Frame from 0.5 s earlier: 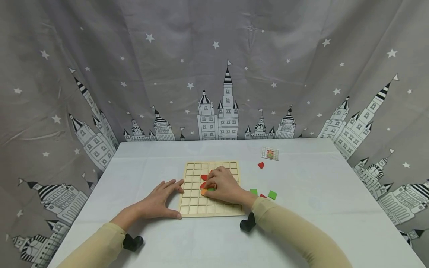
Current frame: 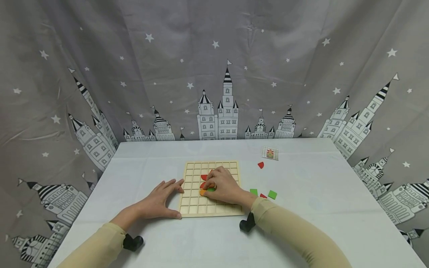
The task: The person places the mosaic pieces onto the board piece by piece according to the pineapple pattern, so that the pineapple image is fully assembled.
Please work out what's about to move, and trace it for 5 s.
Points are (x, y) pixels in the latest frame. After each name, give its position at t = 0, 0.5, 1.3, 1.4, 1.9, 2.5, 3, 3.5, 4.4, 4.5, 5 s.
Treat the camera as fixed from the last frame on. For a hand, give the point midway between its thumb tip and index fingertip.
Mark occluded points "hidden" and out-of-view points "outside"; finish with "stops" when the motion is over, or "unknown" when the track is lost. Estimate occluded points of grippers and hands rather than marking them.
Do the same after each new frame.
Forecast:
orange round mosaic piece: (255, 203) (255, 203) (255, 203) (255, 203) (255, 203) (255, 203) (255, 203) (254, 203) (253, 202) (252, 200) (234, 196)
right hand: (195, 191) (195, 191) (228, 173) (233, 172) (247, 182) (249, 200) (247, 202) (247, 202) (245, 201) (244, 199) (227, 195)

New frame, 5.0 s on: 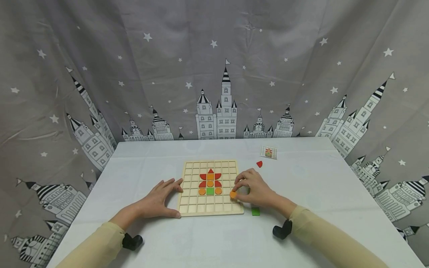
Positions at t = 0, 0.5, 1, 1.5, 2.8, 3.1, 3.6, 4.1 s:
orange round mosaic piece: (233, 195) (215, 196) (211, 199) stops
right hand: (226, 194) (208, 196) (204, 198) (203, 199) (249, 180) (259, 187) (263, 192) (263, 189)

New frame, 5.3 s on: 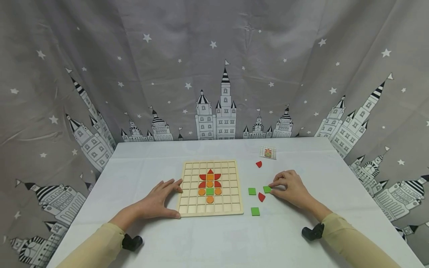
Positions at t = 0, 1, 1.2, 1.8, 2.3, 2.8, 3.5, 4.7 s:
green square mosaic piece: (267, 190) (244, 189) (234, 192) (220, 198) stops
right hand: (262, 189) (238, 189) (230, 192) (215, 198) (214, 198) (214, 198) (237, 182) (246, 189)

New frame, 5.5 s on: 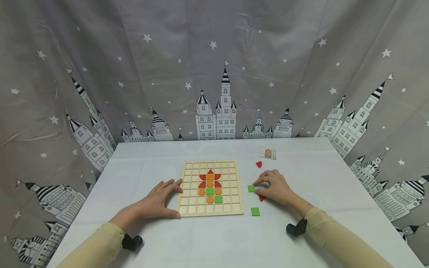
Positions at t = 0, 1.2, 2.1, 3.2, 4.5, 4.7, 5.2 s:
green square mosaic piece: (251, 188) (225, 192) (201, 199) stops
right hand: (246, 188) (220, 192) (197, 199) (212, 187) (253, 196) stops

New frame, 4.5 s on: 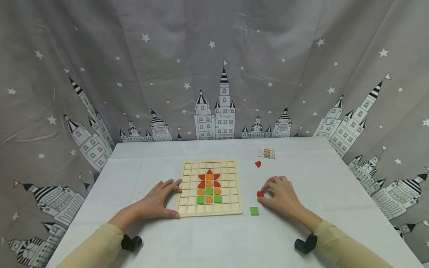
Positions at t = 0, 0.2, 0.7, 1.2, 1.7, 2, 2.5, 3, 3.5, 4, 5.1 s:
red quarter-circle mosaic piece: (260, 194) (258, 194) (257, 194) (258, 192) (257, 192) (257, 192) (252, 192) (231, 200) (219, 206) stops
right hand: (252, 196) (251, 195) (251, 193) (246, 192) (246, 192) (246, 192) (241, 192) (220, 201) (209, 207) (207, 207) (218, 195)

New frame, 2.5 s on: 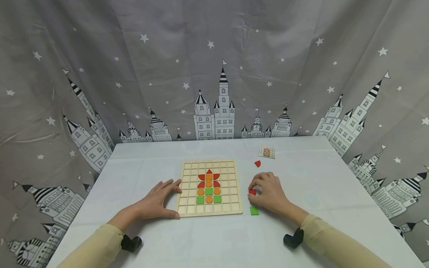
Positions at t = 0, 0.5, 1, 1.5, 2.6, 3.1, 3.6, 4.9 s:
red quarter-circle mosaic piece: (252, 192) (230, 200) (219, 206) stops
right hand: (241, 192) (220, 201) (208, 207) (206, 207) (218, 195) (240, 197) (246, 207) (249, 210)

